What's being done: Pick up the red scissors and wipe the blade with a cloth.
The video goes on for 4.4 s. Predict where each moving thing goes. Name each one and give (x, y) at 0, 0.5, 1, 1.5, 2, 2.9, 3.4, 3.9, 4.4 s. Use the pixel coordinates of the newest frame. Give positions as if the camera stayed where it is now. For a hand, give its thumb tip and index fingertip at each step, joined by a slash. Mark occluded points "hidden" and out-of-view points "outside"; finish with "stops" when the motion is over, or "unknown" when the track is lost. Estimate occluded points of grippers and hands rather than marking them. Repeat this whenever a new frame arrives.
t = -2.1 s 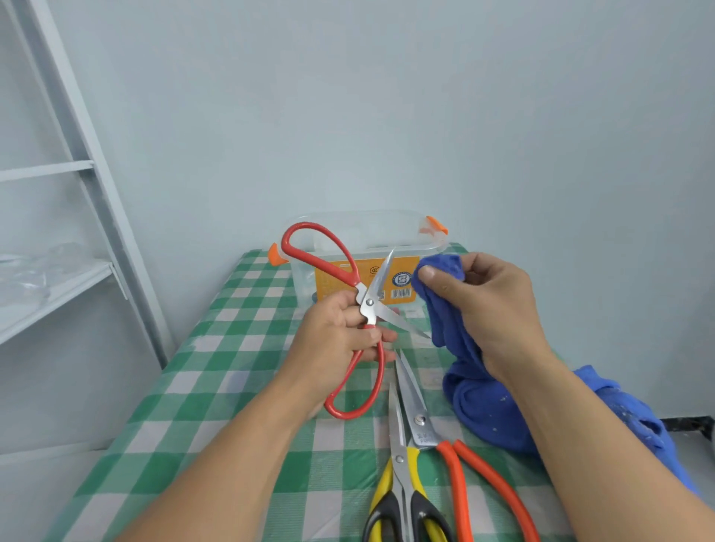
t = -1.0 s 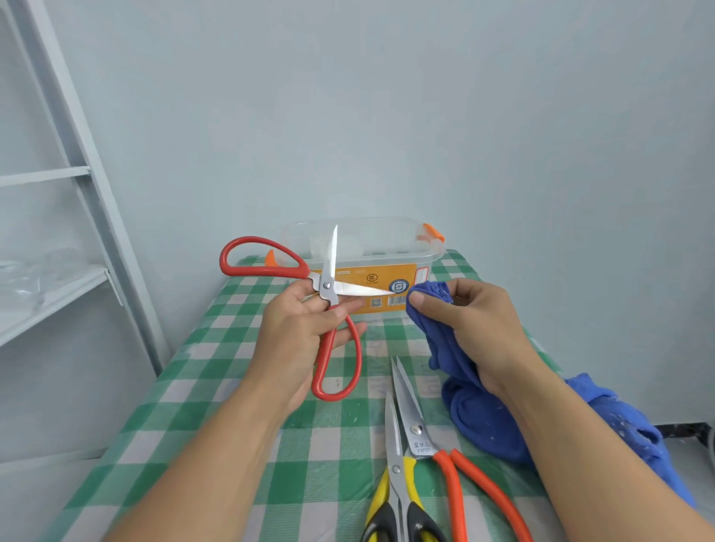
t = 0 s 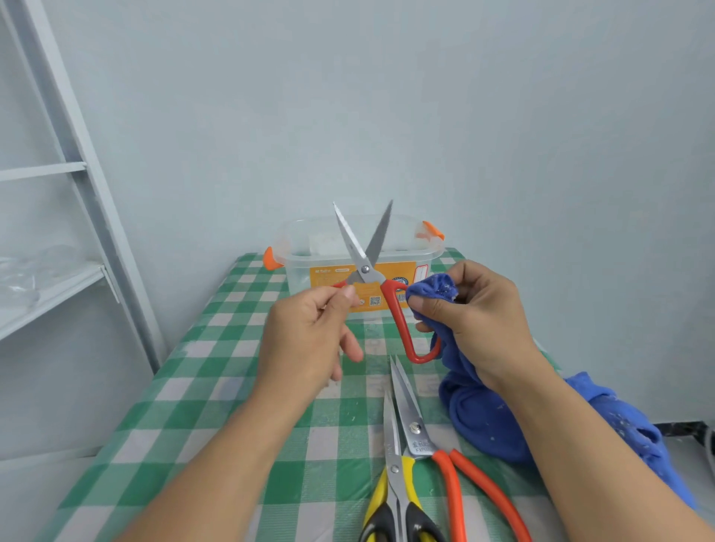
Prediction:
red-handled scissors: (368, 274) (359, 296) (349, 302) (356, 308) (355, 300) (362, 305) (382, 323) (405, 331) (410, 330)
blue cloth: (475, 393) (473, 394) (473, 391) (523, 389) (524, 389) (472, 394) (532, 390) (473, 384) (483, 406)
left hand: (345, 284)/(359, 305) (348, 284)/(367, 299) (333, 277)/(352, 304) (350, 280)/(375, 306) (337, 275)/(369, 300) (361, 292)/(373, 303) (385, 308)/(392, 320) (410, 317)/(403, 341) (415, 329)/(418, 332)
right hand: (412, 303)/(434, 300) (402, 314)/(423, 308) (421, 283)/(434, 282) (379, 314)/(368, 305) (372, 313)/(357, 308) (440, 274)/(425, 264) (386, 290)/(379, 281) (459, 248)/(458, 253) (416, 253)/(419, 247)

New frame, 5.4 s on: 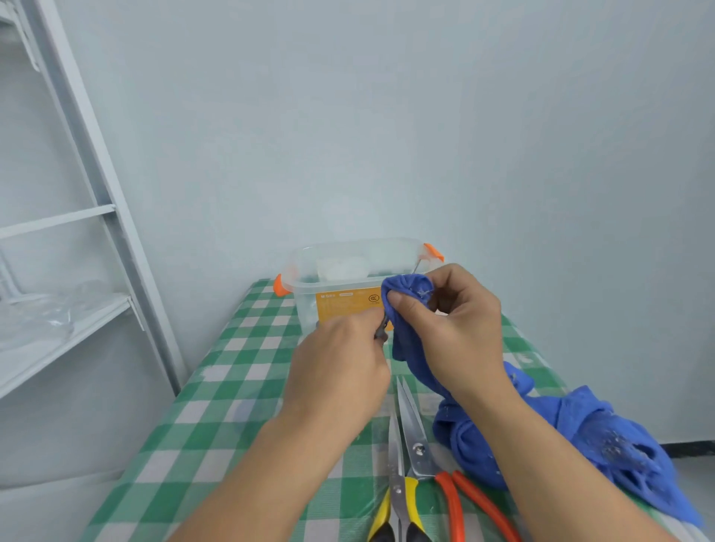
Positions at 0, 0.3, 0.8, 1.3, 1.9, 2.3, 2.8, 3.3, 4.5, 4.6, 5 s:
red-handled scissors: (381, 333) (388, 352) (381, 333) (389, 374) (385, 339) (376, 325) (389, 330) (383, 323) (375, 309) (375, 310) (391, 319)
blue cloth: (469, 425) (475, 408) (471, 405) (471, 407) (471, 414) (468, 424) (471, 432) (474, 423) (531, 416) (532, 416) (476, 415)
left hand: (370, 330)/(383, 335) (371, 353)/(389, 348) (383, 341)/(397, 326) (395, 390)/(414, 375) (381, 365)/(401, 338) (375, 334)/(390, 311) (400, 350)/(411, 312) (387, 354)/(405, 328) (376, 383)/(375, 309) (376, 389)/(374, 313) (387, 350)/(370, 293)
right hand: (396, 294)/(416, 297) (452, 272)/(472, 282) (439, 277)/(444, 283) (422, 278)/(438, 285) (434, 287)/(442, 296) (409, 302)/(415, 314) (390, 318)/(403, 323) (429, 293)/(437, 307) (404, 314)/(407, 325) (419, 307)/(421, 317) (468, 287)/(466, 290)

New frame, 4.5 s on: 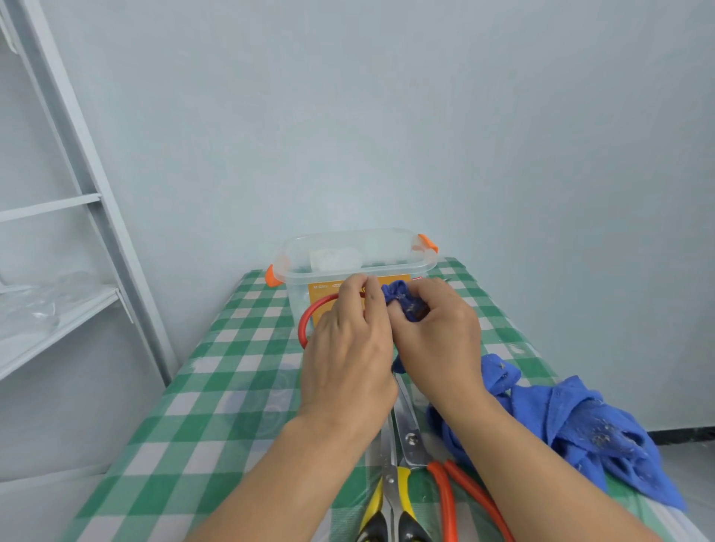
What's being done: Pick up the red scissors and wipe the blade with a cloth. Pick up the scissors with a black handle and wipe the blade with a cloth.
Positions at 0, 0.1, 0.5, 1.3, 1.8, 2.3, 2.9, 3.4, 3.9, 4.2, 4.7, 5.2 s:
red-handled scissors: (364, 296) (364, 298) (380, 306) (381, 301) (354, 206) (327, 266) (314, 301) (316, 317) stops
blue cloth: (520, 402) (520, 403) (466, 403) (462, 399) (458, 404) (468, 408) (465, 410) (458, 407) (459, 409) (461, 410) (462, 424) (460, 422)
left hand: (367, 372)/(365, 299) (367, 379)/(364, 303) (378, 340)/(360, 282) (372, 340)/(364, 284) (344, 234)/(359, 224) (347, 272)/(347, 279) (343, 303)/(338, 307) (356, 253)/(357, 259) (386, 250)/(370, 279) (390, 388)/(371, 389) (422, 512)/(360, 503) (396, 487)/(373, 495)
right hand: (395, 303)/(398, 314) (409, 296)/(411, 306) (458, 275)/(457, 279) (455, 285)/(456, 295) (423, 293)/(429, 283) (427, 294)/(423, 288) (435, 305)/(430, 289) (427, 302)/(431, 280) (437, 288)/(437, 289) (418, 294)/(425, 290) (413, 301)/(417, 299) (412, 307)/(415, 302)

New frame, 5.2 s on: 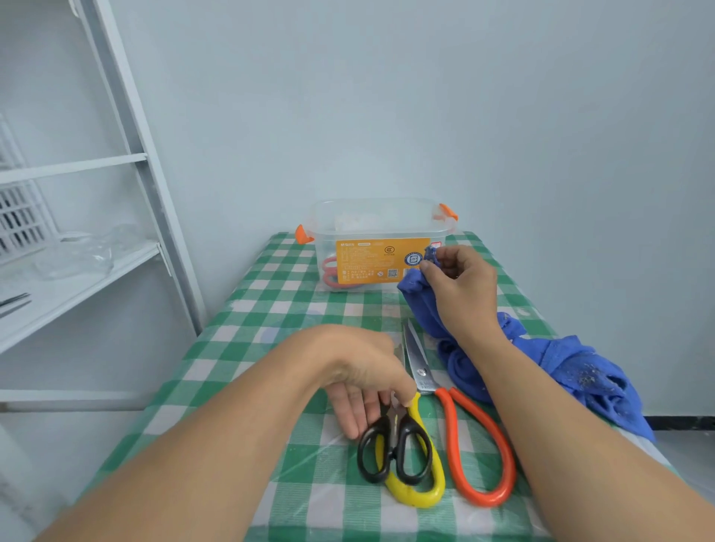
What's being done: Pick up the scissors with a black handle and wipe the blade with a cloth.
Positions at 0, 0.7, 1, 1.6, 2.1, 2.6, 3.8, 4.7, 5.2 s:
black-handled scissors: (394, 411) (373, 280) (390, 259) (392, 248) (378, 260) (367, 268) (381, 270) (391, 271) (387, 275)
left hand: (404, 401)/(384, 409) (380, 275)/(378, 281) (392, 246)/(383, 259) (404, 241)/(391, 246) (365, 236)/(378, 262) (352, 251)/(351, 265) (355, 245)/(360, 259) (368, 260)/(369, 259) (361, 264)/(363, 262)
right hand: (428, 261)/(431, 255) (422, 265)/(419, 267) (429, 264)/(428, 268) (409, 266)/(409, 274) (409, 267)/(408, 270) (437, 258)/(438, 261) (387, 272)/(407, 294) (387, 273)/(408, 297) (397, 288)/(397, 293)

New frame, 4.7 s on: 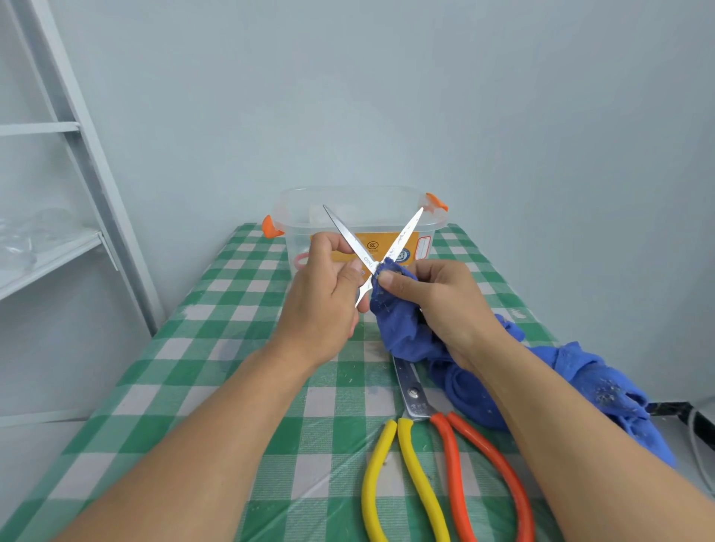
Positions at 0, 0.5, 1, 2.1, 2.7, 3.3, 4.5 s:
left hand: (353, 259)/(354, 257) (344, 263)/(346, 261) (358, 268)/(358, 261) (362, 272)/(363, 260) (369, 273)/(369, 260) (363, 271)/(360, 260) (353, 270)/(350, 261)
right hand: (376, 275)/(398, 302) (386, 291)/(387, 298) (376, 270)/(402, 289) (372, 283)/(393, 295) (381, 277)/(392, 304) (390, 286)/(404, 302) (398, 300)/(405, 308)

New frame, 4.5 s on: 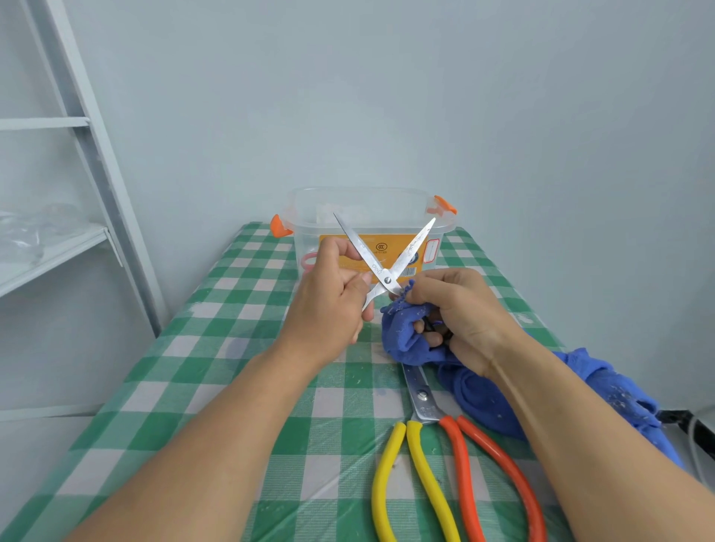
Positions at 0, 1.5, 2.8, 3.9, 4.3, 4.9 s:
blue cloth: (469, 383) (473, 379) (467, 368) (527, 359) (525, 362) (524, 364)
black-handled scissors: (388, 279) (381, 276) (364, 258) (393, 252) stops
left hand: (363, 271)/(361, 263) (354, 269)/(352, 259) (329, 237)/(335, 250) (361, 236)/(363, 248) (354, 233)/(356, 254) (355, 232)/(360, 246)
right hand: (408, 302)/(415, 311) (398, 286)/(399, 281) (427, 254)/(429, 248) (380, 285)/(373, 276) (380, 263)/(384, 295) (383, 258)/(394, 306)

